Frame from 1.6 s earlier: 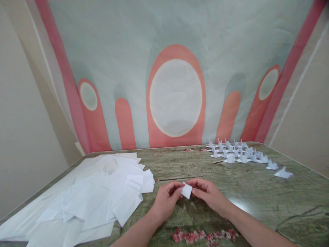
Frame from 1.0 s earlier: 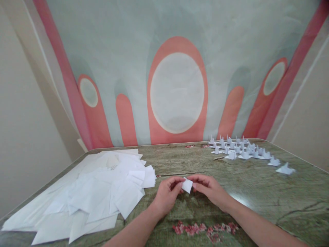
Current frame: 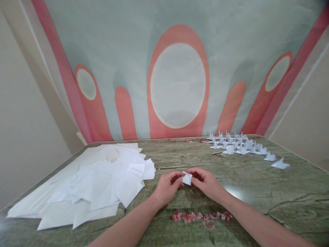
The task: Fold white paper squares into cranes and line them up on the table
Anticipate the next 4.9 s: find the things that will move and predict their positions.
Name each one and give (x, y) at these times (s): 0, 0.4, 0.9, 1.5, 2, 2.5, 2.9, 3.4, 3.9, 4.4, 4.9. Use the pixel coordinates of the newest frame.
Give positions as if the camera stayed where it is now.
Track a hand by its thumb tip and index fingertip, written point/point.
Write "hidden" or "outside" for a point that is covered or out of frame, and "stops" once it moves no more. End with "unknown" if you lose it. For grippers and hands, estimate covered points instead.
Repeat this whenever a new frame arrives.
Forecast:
left hand: (184, 179)/(186, 176) (184, 186)/(188, 177) (185, 188)/(190, 177) (189, 190)/(189, 181) (184, 185)/(186, 178) (185, 186)/(186, 188) (184, 186)/(186, 186) (184, 183)/(184, 183) (182, 182)/(185, 179) (183, 181)/(186, 179) (186, 187)/(185, 177)
right hand: (191, 179)/(185, 173) (192, 182)/(186, 178) (192, 181)/(187, 180) (193, 181)/(189, 182) (193, 183)/(190, 184) (192, 185)/(190, 183) (192, 186)/(189, 182) (191, 185)/(190, 181) (191, 185)/(189, 182) (192, 181)/(186, 182) (190, 182)/(183, 180)

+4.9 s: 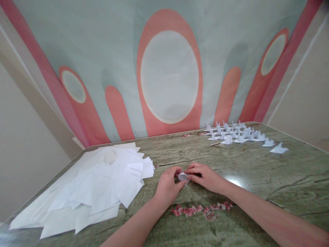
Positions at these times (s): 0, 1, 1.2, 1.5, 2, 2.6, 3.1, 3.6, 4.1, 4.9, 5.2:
left hand: (185, 182)/(184, 172) (186, 180)/(185, 172) (186, 180)/(185, 172) (186, 181)/(186, 172) (185, 180)/(186, 173) (184, 177)/(186, 172) (184, 175)/(186, 172) (188, 179)/(188, 174) (186, 176)/(188, 174) stops

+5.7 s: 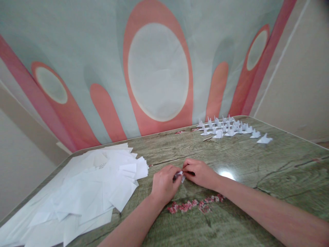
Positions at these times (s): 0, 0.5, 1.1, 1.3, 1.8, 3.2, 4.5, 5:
left hand: (181, 175)/(182, 173) (181, 177)/(182, 175) (182, 178)/(182, 178) (182, 180)/(183, 178) (180, 184)/(183, 178) (178, 182)/(183, 177) (178, 176)/(183, 169) (177, 173)/(176, 175)
right hand: (184, 174)/(181, 175) (184, 174)/(182, 174) (184, 175)/(186, 177) (189, 176)/(184, 178) (190, 176)/(186, 179) (189, 174)/(186, 178) (186, 171)/(183, 172) (186, 170)/(183, 172)

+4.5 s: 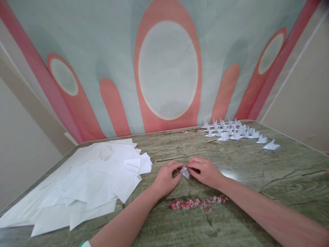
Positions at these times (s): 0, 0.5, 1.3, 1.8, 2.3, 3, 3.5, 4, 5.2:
left hand: (181, 174)/(187, 167) (180, 171)/(179, 172) (182, 173)/(182, 173) (184, 171)/(184, 173) (183, 170)/(184, 172) (186, 170)/(183, 172) (185, 173)/(183, 168) (186, 171)/(185, 167) (185, 171)/(186, 167)

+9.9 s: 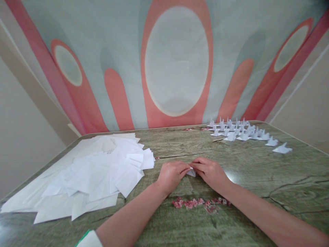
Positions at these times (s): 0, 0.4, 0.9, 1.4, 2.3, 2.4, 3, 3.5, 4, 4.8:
left hand: (190, 170)/(193, 170) (190, 170)/(193, 170) (190, 169)/(192, 169) (190, 170)/(192, 170) (188, 169)/(189, 168) (188, 169)/(189, 169) (187, 169)/(188, 170) (186, 169)/(187, 169) (188, 172)/(184, 174) (187, 175)/(186, 177)
right hand: (194, 168)/(188, 167) (194, 168)/(188, 168) (194, 168)/(187, 167) (194, 169)/(190, 169) (193, 170)/(190, 170) (193, 170)/(189, 170) (194, 171)/(190, 171) stops

